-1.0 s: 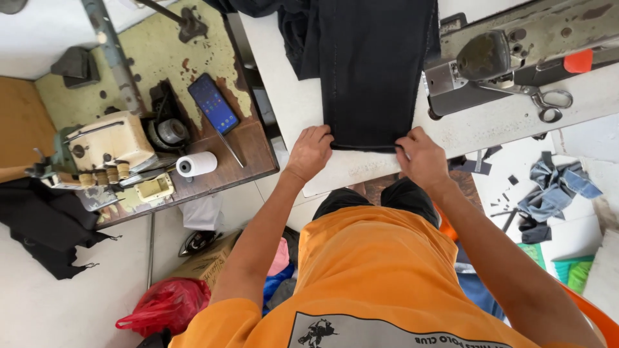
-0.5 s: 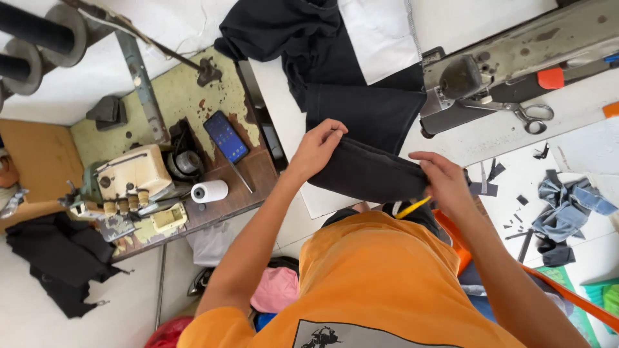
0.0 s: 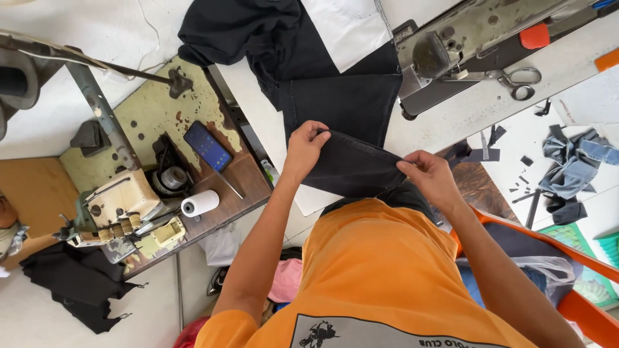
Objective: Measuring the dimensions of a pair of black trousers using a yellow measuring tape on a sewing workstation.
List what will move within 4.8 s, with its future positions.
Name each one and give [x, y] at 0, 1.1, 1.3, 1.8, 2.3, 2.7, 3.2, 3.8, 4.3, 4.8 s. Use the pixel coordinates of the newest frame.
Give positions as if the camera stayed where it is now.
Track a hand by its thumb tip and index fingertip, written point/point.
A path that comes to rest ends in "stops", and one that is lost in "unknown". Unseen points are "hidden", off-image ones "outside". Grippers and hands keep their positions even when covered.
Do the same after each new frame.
black trousers: [319, 87] [317, 80] [312, 85] [311, 86] [309, 85] [314, 88] [316, 95] [311, 85] [306, 82] [311, 79]
yellow measuring tape: hidden [364, 141] [369, 144] [371, 149] [374, 156] [372, 159] [357, 170] [353, 166] [348, 161] [350, 161]
left hand: [326, 134]/[328, 128] [359, 136]/[366, 129] [357, 138]/[363, 131] [355, 146]/[363, 134] [356, 146]/[364, 139] [324, 149]/[334, 146] [303, 143]/[312, 140] [307, 133]/[308, 126] [297, 125]/[300, 122] [299, 122]/[301, 119]
right hand: [400, 164]/[402, 162] [382, 158]/[376, 153] [379, 157]/[372, 152] [369, 150]/[369, 150] [364, 154]/[367, 151] [403, 173]/[397, 169] [404, 187]/[402, 177] [393, 195]/[392, 182] [386, 198]/[388, 189] [393, 198]/[398, 188]

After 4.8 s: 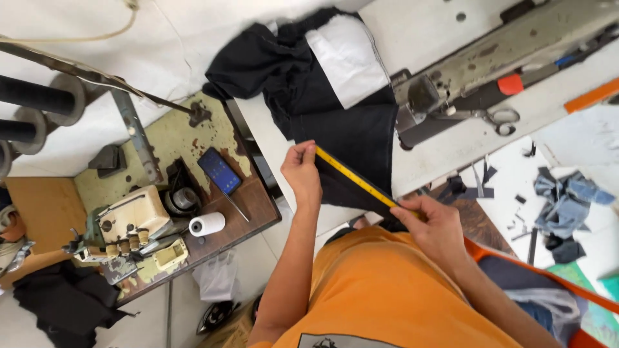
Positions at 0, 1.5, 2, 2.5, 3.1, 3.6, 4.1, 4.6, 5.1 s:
black trousers: [324, 108] [334, 111] [329, 108] [331, 107] [325, 114] [329, 111] [321, 137] [314, 188] [388, 236]
yellow measuring tape: [357, 180] [365, 182] [358, 178] [358, 178] [386, 189] [425, 231] [403, 186] [377, 137] [416, 239]
left hand: [311, 146]/[313, 143] [300, 153]/[302, 151] [295, 154]/[295, 151] [293, 152]/[293, 149] [321, 140]/[322, 146] [335, 77]/[322, 61] [331, 135]/[313, 116] [338, 253]/[322, 253] [396, 257]/[372, 239]
right hand: [397, 212]/[401, 204] [414, 205]/[408, 188] [399, 198]/[398, 186] [401, 201]/[397, 188] [421, 214]/[420, 201] [450, 240]/[442, 232] [365, 132]/[375, 104] [365, 153]/[358, 138] [435, 276]/[403, 276]

